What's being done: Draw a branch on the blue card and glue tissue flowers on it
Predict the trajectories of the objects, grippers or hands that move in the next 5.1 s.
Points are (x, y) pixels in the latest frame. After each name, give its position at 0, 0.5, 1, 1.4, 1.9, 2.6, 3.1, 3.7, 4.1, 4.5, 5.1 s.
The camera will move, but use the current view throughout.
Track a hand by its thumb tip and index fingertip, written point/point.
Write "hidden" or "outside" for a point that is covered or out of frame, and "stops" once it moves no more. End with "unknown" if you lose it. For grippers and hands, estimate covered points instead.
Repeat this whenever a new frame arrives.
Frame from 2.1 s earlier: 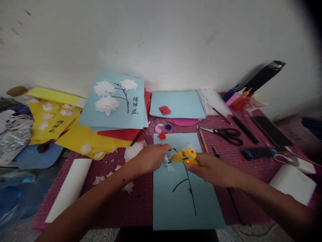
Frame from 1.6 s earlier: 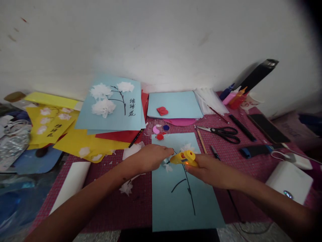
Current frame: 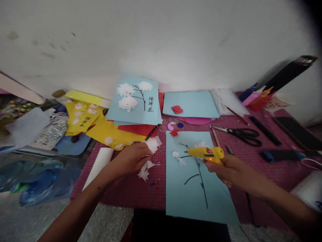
yellow hot glue gun: (209, 155) (226, 166) (227, 170) (224, 171) (200, 162) (205, 166) (202, 172) (202, 171) (200, 171) (256, 178) (258, 175)
white tissue petal: hidden hidden (153, 158) (151, 158) (171, 169) (181, 176) (180, 190) (184, 191) (184, 193) (181, 156) (183, 152)
left hand: (150, 156)/(151, 158) (154, 165)/(150, 167) (153, 156)/(150, 159) (152, 159)/(151, 154) (173, 173)/(171, 169) (172, 180)/(174, 173) (183, 200)/(186, 187) (185, 192)/(183, 190) (185, 195)/(184, 194) (178, 155)/(179, 157) (183, 150)/(183, 154)
right hand: (205, 163)/(217, 177) (219, 173)/(220, 184) (222, 178)/(221, 188) (219, 179)/(219, 191) (180, 176)/(186, 166) (185, 177)/(191, 169) (184, 191)/(187, 182) (188, 186)/(187, 181) (184, 190)/(188, 183) (242, 183)/(234, 177) (244, 178)/(237, 175)

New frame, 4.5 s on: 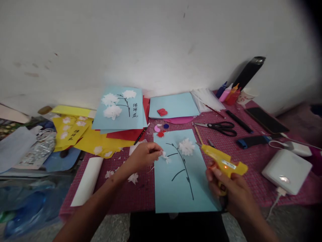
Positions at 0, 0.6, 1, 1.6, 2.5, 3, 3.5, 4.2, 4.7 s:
yellow hot glue gun: (225, 163) (230, 161) (229, 161) (189, 155) (204, 161) (220, 168) (220, 167) (199, 173) (196, 177)
white tissue petal: hidden hidden hidden hidden hidden hidden hidden (162, 173) (177, 185)
left hand: (161, 154)/(163, 155) (168, 149)/(169, 153) (165, 149)/(166, 154) (165, 150)/(166, 155) (163, 150)/(168, 151) (126, 161)/(129, 162) (132, 167)/(135, 168) (158, 177)/(159, 176) (173, 191)/(179, 188)
right hand: (214, 169)/(210, 166) (219, 166)/(215, 164) (218, 166)/(214, 165) (185, 162)/(188, 172) (199, 168)/(201, 180) (212, 174)/(208, 172) (211, 173)/(209, 181) (181, 187)/(186, 176) (178, 187)/(185, 181)

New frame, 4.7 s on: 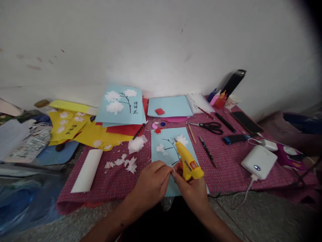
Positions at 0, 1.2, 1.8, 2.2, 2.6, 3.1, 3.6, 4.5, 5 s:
yellow hot glue gun: (188, 162) (221, 158) (218, 157) (218, 157) (217, 157) (215, 155) (183, 152) (181, 153) (179, 152)
white tissue petal: (173, 169) (166, 144) (164, 146) stops
left hand: (169, 174)/(174, 172) (168, 140)/(169, 144) (167, 143)/(167, 148) (165, 144)/(167, 149) (163, 143)/(167, 149) (158, 136)/(163, 139) (121, 180)/(127, 176) (125, 182)/(129, 178) (123, 178)/(128, 174)
right hand: (173, 170)/(179, 166) (205, 161)/(206, 163) (202, 160)/(203, 164) (202, 160)/(203, 164) (202, 160)/(202, 166) (204, 160)/(204, 161) (180, 160)/(185, 166) (178, 159)/(180, 165) (177, 157)/(179, 163)

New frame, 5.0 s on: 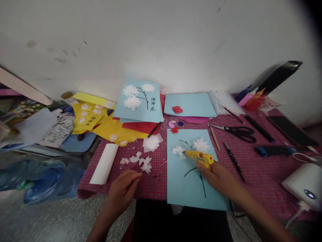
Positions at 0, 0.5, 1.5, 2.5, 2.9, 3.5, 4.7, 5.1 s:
yellow hot glue gun: (201, 158) (213, 162) (235, 170) (240, 169) (240, 169) (240, 169) (237, 169) (208, 182)
white tissue petal: hidden hidden (161, 152) (189, 150) (187, 152) (187, 152) stops
left hand: (138, 178)/(143, 175) (147, 160)/(146, 160) (162, 151)/(159, 155) (189, 149)/(188, 154) (186, 150)/(185, 154) (186, 150)/(184, 154) (146, 163)/(150, 166) (148, 160)/(149, 164)
right hand: (199, 164)/(200, 171) (208, 170)/(216, 181) (228, 173)/(222, 178) (230, 173)/(224, 178) (230, 172)/(224, 176) (230, 173)/(224, 177) (227, 172)/(223, 178) (202, 191)/(200, 189)

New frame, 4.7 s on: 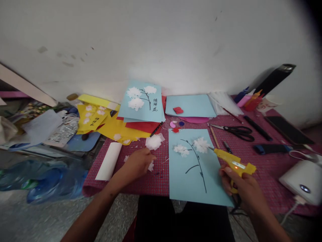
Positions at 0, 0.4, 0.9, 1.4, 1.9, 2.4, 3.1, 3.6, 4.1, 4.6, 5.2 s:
yellow hot glue gun: (235, 165) (208, 177) (187, 165) (188, 162) (191, 164) (195, 164) (218, 172) stops
white tissue petal: hidden hidden (153, 159) (156, 159) (159, 161) (167, 159) (177, 156) (178, 154) (178, 153) (177, 152) hidden
left hand: (149, 161)/(153, 164) (151, 157)/(152, 161) (151, 157)/(154, 160) (153, 158)/(161, 158) (156, 158)/(161, 160) (165, 158)/(169, 159) (174, 157)/(177, 158) (175, 155)/(177, 156) (174, 153)/(176, 154) (174, 152)/(177, 152) (173, 173)/(175, 165)
right hand: (225, 167)/(222, 174) (203, 185)/(201, 184) (185, 172)/(187, 173) (185, 168)/(187, 172) (188, 169)/(189, 173) (193, 171)/(192, 173) (211, 178)/(211, 185) (211, 179)/(213, 184) (211, 179)/(210, 184) stops

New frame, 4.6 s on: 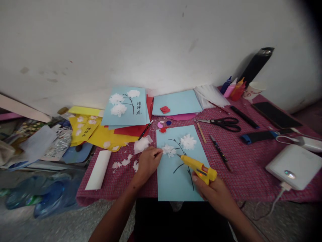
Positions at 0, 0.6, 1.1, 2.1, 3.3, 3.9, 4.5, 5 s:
yellow hot glue gun: (200, 169) (201, 170) (201, 169) (201, 170) (201, 170) (197, 167) (178, 169) (185, 164)
white tissue petal: hidden (136, 168) (136, 168) (136, 168) (139, 166) (155, 172) (168, 185) (172, 178)
left hand: (161, 153)/(163, 153) (158, 174)/(160, 166) (128, 166)/(136, 161) (129, 163)/(131, 165) (140, 164)/(142, 164) (155, 174)/(154, 173) (170, 188)/(166, 189) (168, 187)/(172, 180)
right hand: (193, 177)/(194, 181) (193, 178)/(194, 180) (191, 179)/(194, 181) (191, 180)/(193, 181) (192, 179)/(193, 179) (185, 175)/(186, 173) (167, 181)/(172, 176) (171, 173)/(176, 168)

